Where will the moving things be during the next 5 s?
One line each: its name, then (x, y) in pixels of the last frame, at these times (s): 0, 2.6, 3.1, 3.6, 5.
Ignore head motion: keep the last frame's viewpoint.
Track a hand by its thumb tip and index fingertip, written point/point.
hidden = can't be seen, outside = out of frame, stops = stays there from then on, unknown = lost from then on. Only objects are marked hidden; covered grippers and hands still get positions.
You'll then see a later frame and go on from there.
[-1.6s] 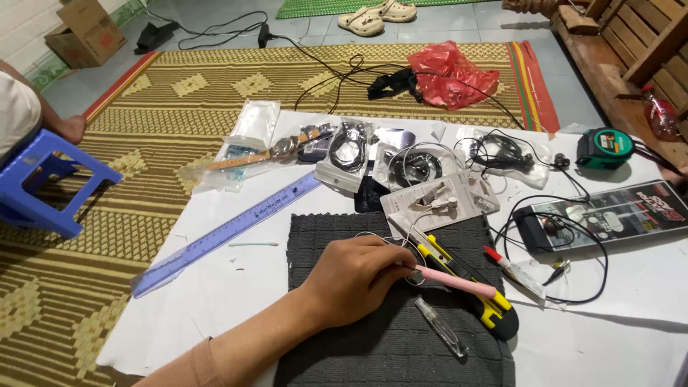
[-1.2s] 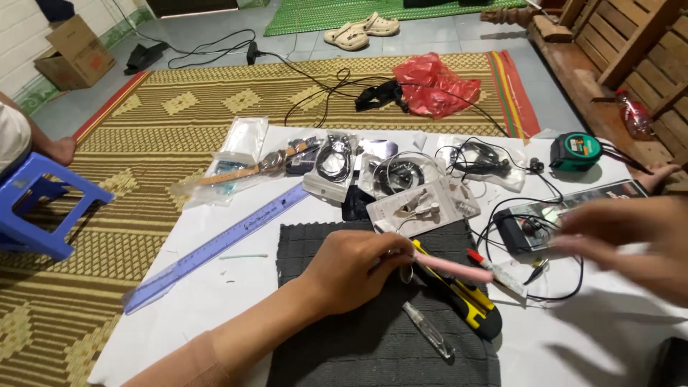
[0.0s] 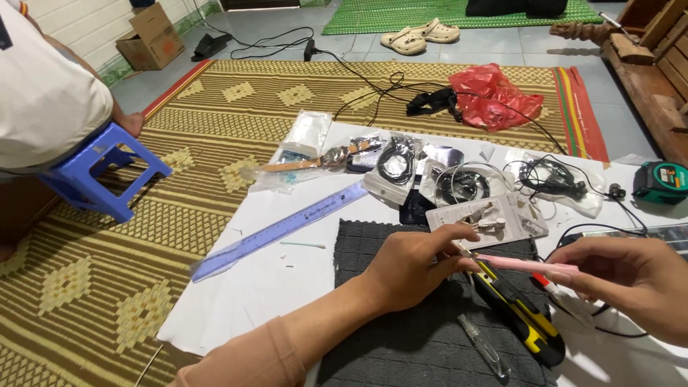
white wired earphones: (464, 250) (475, 264) (474, 263) (475, 264) (481, 266)
left hand: (473, 269)/(473, 239) (465, 269)/(470, 263) stops

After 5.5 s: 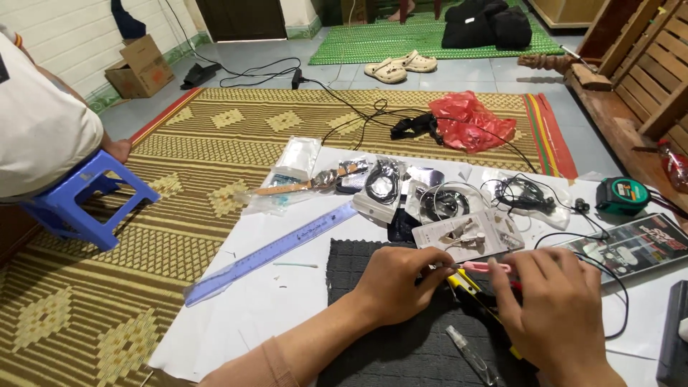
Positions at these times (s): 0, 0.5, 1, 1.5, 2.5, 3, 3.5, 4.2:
pink cleaning pen: (491, 268) (481, 271) (501, 275) (503, 278) (509, 273) (510, 271) (507, 276) (502, 280)
white wired earphones: (453, 267) (452, 266) (457, 271) (454, 266) (461, 258) (458, 253) (456, 259) (454, 260)
left hand: (447, 272)/(448, 266) (445, 274)/(451, 267) (458, 279)/(451, 267) (453, 275)/(465, 259) (457, 267)/(466, 254) (453, 260)/(466, 252) (453, 271)/(467, 255) (454, 273)/(468, 260)
right hand: (493, 268)/(510, 265) (499, 276)/(514, 287) (509, 279)/(512, 278) (510, 284)/(511, 277) (514, 285)/(511, 275) (517, 282)/(511, 274) (512, 286)/(510, 285) (511, 287)/(507, 289)

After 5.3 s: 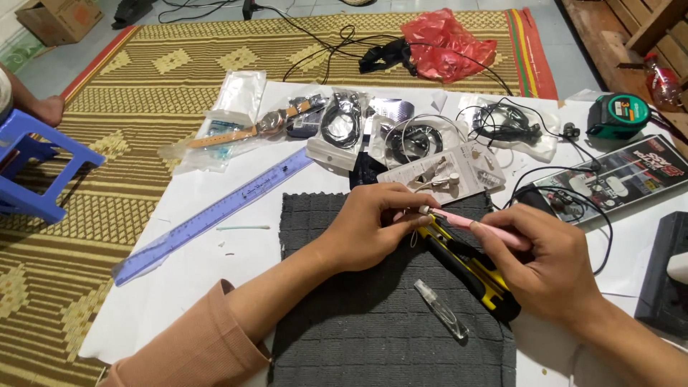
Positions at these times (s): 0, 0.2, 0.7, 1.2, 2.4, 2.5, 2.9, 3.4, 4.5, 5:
pink cleaning pen: (476, 227) (476, 228) (478, 229) (479, 230) (467, 220) (464, 221) (454, 224) (461, 222) (471, 225) (464, 222)
white wired earphones: (424, 210) (423, 210) (423, 210) (422, 211) (415, 229) (415, 230) (411, 233) (412, 232) (426, 204) (424, 209)
left hand: (424, 223)/(440, 210) (423, 224)/(439, 210) (424, 225)/(440, 211) (425, 224)/(438, 209) (418, 220)/(409, 140) (417, 220)/(408, 139) (414, 221)/(409, 138) (421, 227)/(435, 208) (420, 216)/(426, 160) (419, 221)/(423, 151)
right hand: (482, 235)/(480, 235) (481, 237)/(480, 235) (481, 240)/(478, 232) (483, 242)/(479, 234) (479, 241)/(473, 216) (478, 243)/(470, 218) (474, 247)/(466, 223) (478, 244)/(469, 220) (481, 247)/(476, 213) (480, 247)/(473, 216)

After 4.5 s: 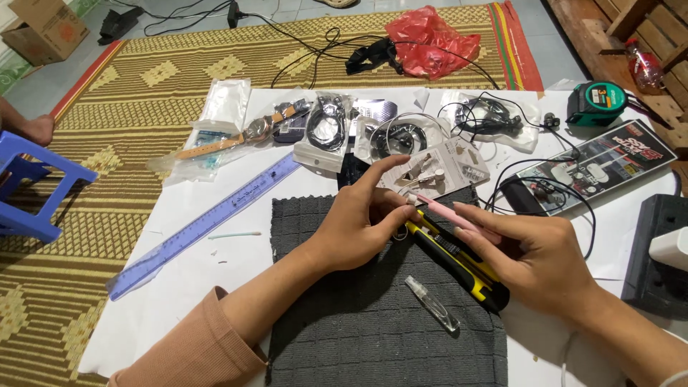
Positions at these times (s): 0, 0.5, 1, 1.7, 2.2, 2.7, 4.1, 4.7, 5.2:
white wired earphones: (412, 201) (411, 206) (406, 226) (406, 223) (403, 228) (403, 229) (408, 214) (414, 207) (418, 208)
left hand: (407, 213)/(409, 157) (406, 218)/(407, 149) (403, 216)/(405, 148) (402, 216)/(407, 150) (403, 214)/(405, 150) (404, 215)/(404, 150) (404, 214)/(407, 152) (405, 217)/(421, 175) (411, 219)/(421, 193)
right hand: (468, 240)/(462, 207) (467, 240)/(459, 210) (464, 240)/(457, 211) (467, 241)/(460, 215) (466, 238)/(460, 210) (468, 235)/(463, 208) (473, 234)/(472, 213) (467, 250)/(462, 228) (468, 247)/(464, 225)

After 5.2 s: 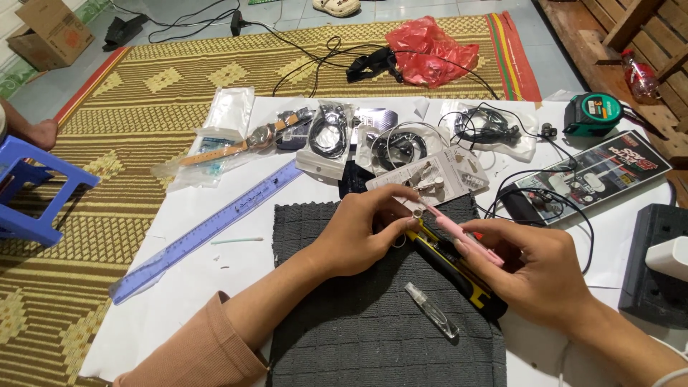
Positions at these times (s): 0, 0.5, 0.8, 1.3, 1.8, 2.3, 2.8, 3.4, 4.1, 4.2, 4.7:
pink cleaning pen: (460, 233) (457, 235) (457, 235) (460, 236) (463, 241) (471, 237) (469, 244) (474, 251) (481, 243) stops
left hand: (410, 225)/(420, 199) (411, 230)/(418, 183) (413, 229)/(422, 201) (412, 234)/(420, 186) (409, 234)/(418, 185) (410, 234)/(420, 214) (413, 228)/(424, 213) (410, 227)/(419, 217) (412, 227)/(420, 213) (413, 225)/(419, 210) (417, 228)/(423, 215)
right hand: (466, 253)/(463, 232) (465, 253)/(457, 232) (465, 253)/(456, 236) (465, 254)/(458, 235) (471, 257)/(462, 240) (474, 251)/(468, 236) (466, 254)/(459, 238) (471, 260)/(465, 246) (481, 247)/(476, 235) (481, 246)/(477, 234) (477, 248)/(469, 231)

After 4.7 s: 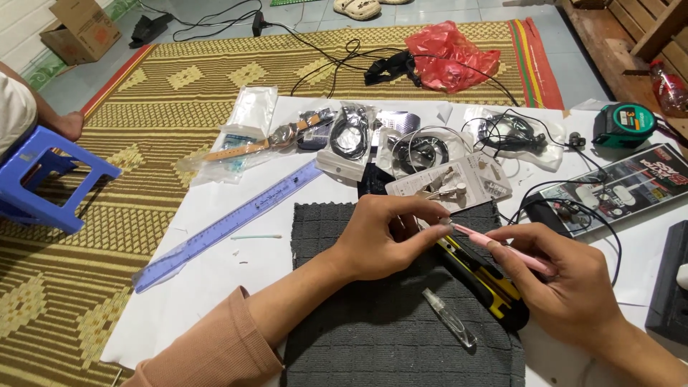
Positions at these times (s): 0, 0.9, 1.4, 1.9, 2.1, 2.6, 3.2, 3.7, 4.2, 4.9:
white wired earphones: (444, 221) (442, 225) (443, 227) (443, 229) (443, 231) (443, 231) (445, 235) stops
left hand: (441, 234)/(448, 221) (440, 237)/(450, 220) (441, 240)/(452, 224) (442, 242)/(453, 226) (442, 241)/(453, 227) (442, 244)/(451, 227) (444, 247)/(453, 231) stops
right hand: (501, 258)/(493, 239) (496, 257)/(493, 242) (500, 255)/(496, 242) (500, 257)/(498, 242) (504, 253)/(494, 250) (496, 261)/(496, 244) (501, 263)/(496, 255) (504, 258)/(501, 259) (505, 255)/(506, 239) (507, 255)/(509, 238)

